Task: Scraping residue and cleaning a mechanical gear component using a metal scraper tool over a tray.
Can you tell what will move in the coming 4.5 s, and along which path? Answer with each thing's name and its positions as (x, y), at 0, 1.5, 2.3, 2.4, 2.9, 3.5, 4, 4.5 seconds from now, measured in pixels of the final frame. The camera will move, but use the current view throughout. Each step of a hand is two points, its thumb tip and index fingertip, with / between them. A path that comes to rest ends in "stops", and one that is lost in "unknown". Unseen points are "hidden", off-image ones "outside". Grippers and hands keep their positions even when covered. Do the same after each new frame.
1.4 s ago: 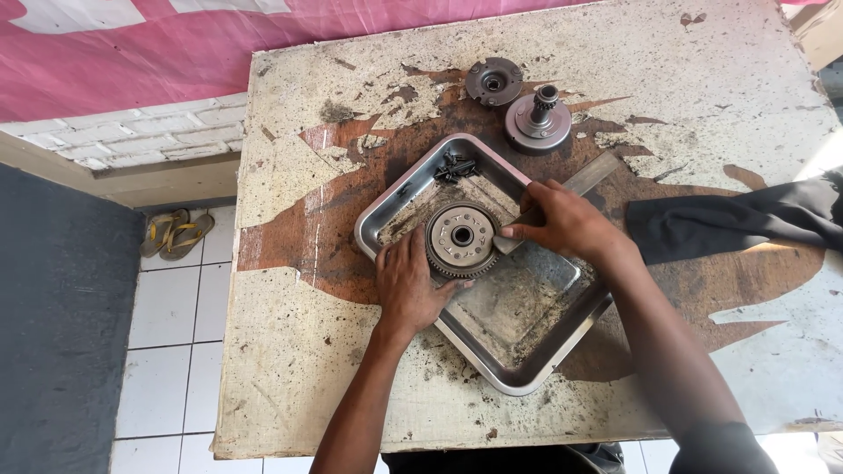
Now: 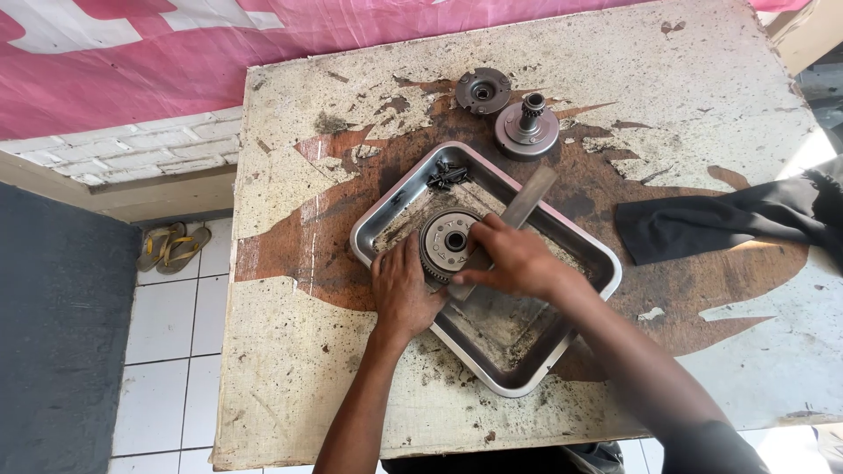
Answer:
long flat metal scraper: (503, 232) (552, 208) (541, 200) (525, 218) (529, 203) (518, 221) (519, 232) (567, 211)
rectangular steel tray: (485, 269) (485, 269) (485, 269) (485, 269) (483, 261) (474, 251) (478, 256) (480, 264)
left hand: (449, 292)/(416, 231) (461, 289)/(417, 232) (469, 285)/(420, 236) (471, 286)/(421, 237) (470, 289)/(425, 240) (462, 287)/(438, 206) (471, 294)/(444, 210) (458, 287)/(447, 195)
right hand: (459, 283)/(474, 255) (499, 220)/(520, 227) (494, 214)/(515, 218) (476, 244)/(496, 247) (485, 231)/(509, 229) (464, 251)/(492, 255) (467, 267)/(491, 269) (516, 218)/(547, 231)

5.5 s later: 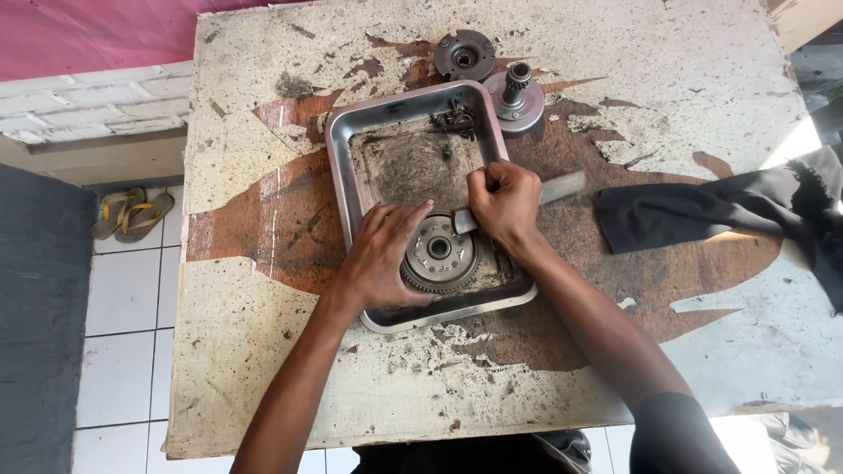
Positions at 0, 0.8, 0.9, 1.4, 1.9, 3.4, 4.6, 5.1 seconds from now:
round toothed metal gear: (439, 250) (435, 244) (435, 245) (437, 246) (432, 236) (427, 228) stops
long flat metal scraper: (519, 201) (509, 217) (508, 215) (520, 215) (519, 207) (513, 194) (487, 223) (491, 226)
left hand: (432, 293)/(431, 200) (449, 289)/(417, 204) (449, 288)/(417, 204) (455, 317)/(428, 209) (450, 303)/(425, 197) (436, 276)/(406, 195) (420, 269)/(410, 199) (418, 275)/(409, 197)
right hand: (482, 174)/(493, 202) (439, 221)/(476, 237) (437, 223)/(476, 237) (452, 216)/(484, 230) (461, 204)/(481, 221) (459, 206)/(476, 214) (424, 252)/(434, 257) (431, 248)/(443, 254)

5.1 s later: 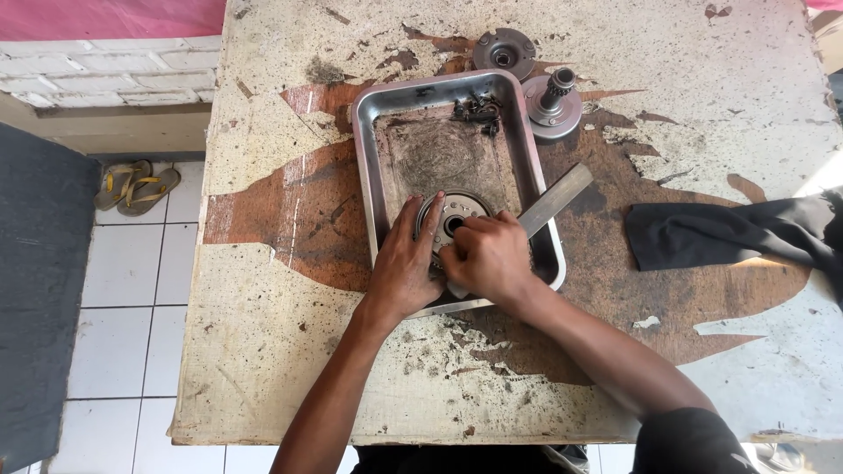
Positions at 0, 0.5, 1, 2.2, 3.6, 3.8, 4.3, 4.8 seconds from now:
long flat metal scraper: (519, 230) (525, 228) (519, 219) (533, 206) (530, 216) (528, 212) (534, 210) (556, 199)
left hand: (440, 276)/(439, 196) (446, 276)/(441, 195) (441, 274)/(439, 197) (446, 273)/(438, 194) (476, 272)/(464, 246) (478, 276)/(463, 248) (470, 286)/(456, 207) (470, 280)/(431, 198)
right hand: (456, 249)/(467, 256) (461, 248)/(473, 256) (455, 248)/(472, 254) (471, 222)/(492, 231) (467, 214)/(493, 233) (460, 223)/(490, 230) (488, 217)/(504, 232) (504, 203)/(519, 215)

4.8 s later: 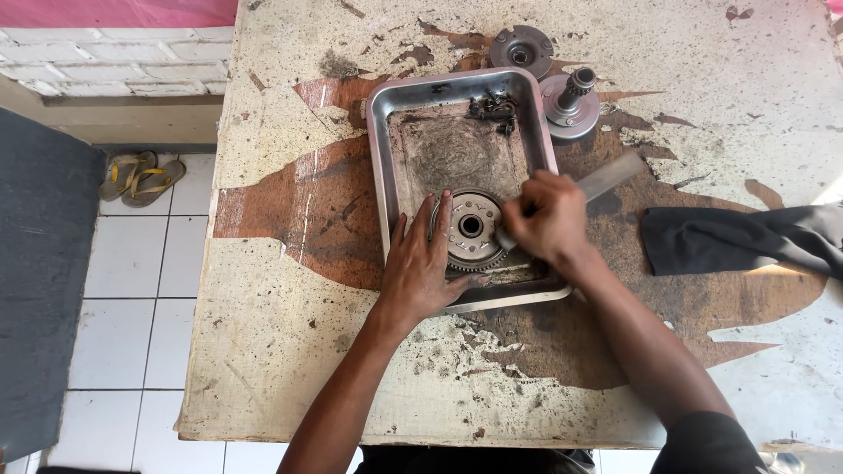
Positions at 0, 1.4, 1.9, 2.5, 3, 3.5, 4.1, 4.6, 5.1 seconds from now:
long flat metal scraper: (570, 199) (542, 221) (529, 231) (538, 224) (538, 227) (543, 225) (530, 230) (537, 225) (563, 199)
left hand: (482, 279)/(444, 195) (468, 278)/(448, 191) (460, 274)/(445, 190) stops
right hand: (517, 202)/(532, 214) (476, 227)/(500, 241) (463, 244)/(485, 257) (473, 235)/(481, 215) (473, 241)/(485, 233) (476, 237)/(488, 229) (457, 249)/(468, 239) (466, 242)/(478, 232) (492, 189)/(514, 188)

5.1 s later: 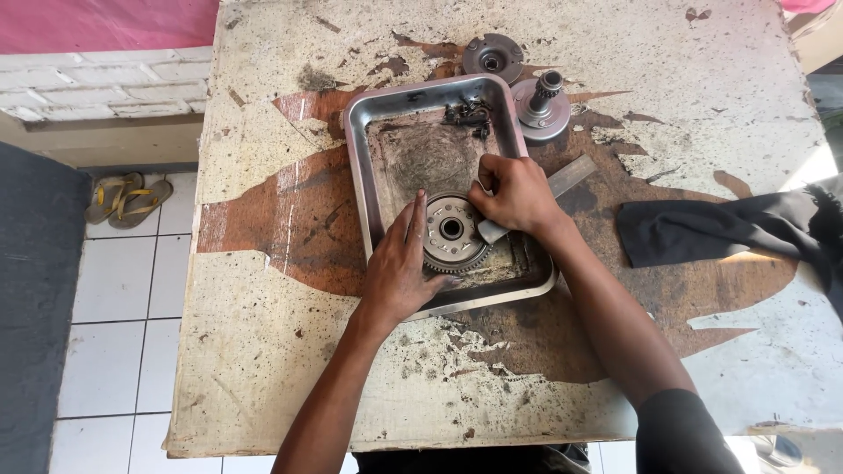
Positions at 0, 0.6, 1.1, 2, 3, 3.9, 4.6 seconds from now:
long flat metal scraper: (537, 199) (535, 196) (541, 202) (511, 230) (514, 230) (569, 190) (527, 218)
right hand: (469, 192)/(490, 190) (481, 190)/(497, 191) (485, 214)/(496, 210) (449, 247)/(462, 242) (451, 249)/(464, 243) (507, 187)/(520, 184) (466, 231)/(477, 225)

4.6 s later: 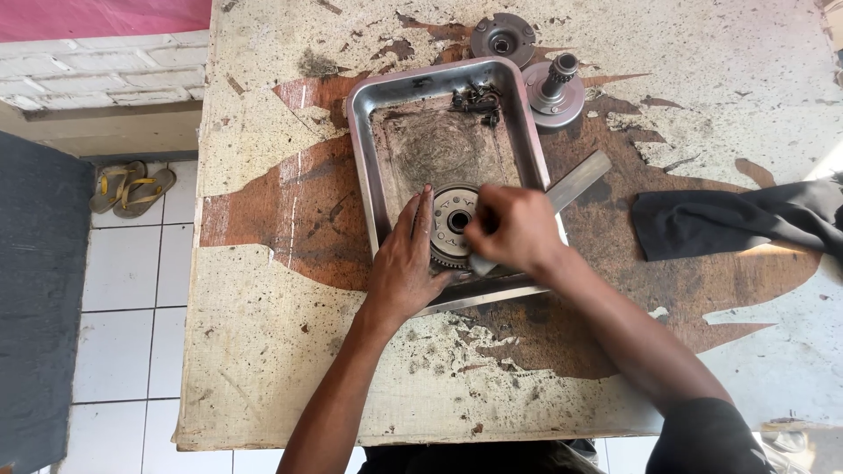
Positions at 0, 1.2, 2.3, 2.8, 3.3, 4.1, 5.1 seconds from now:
long flat metal scraper: (540, 212) (544, 205) (561, 180) (544, 197) (536, 214) (552, 206) (556, 204)
right hand: (475, 225)/(487, 219) (472, 226)/(489, 217) (493, 194)/(510, 186) (473, 214)/(491, 207) (462, 222)/(482, 225) (479, 211)/(498, 217) (490, 193)/(512, 201)

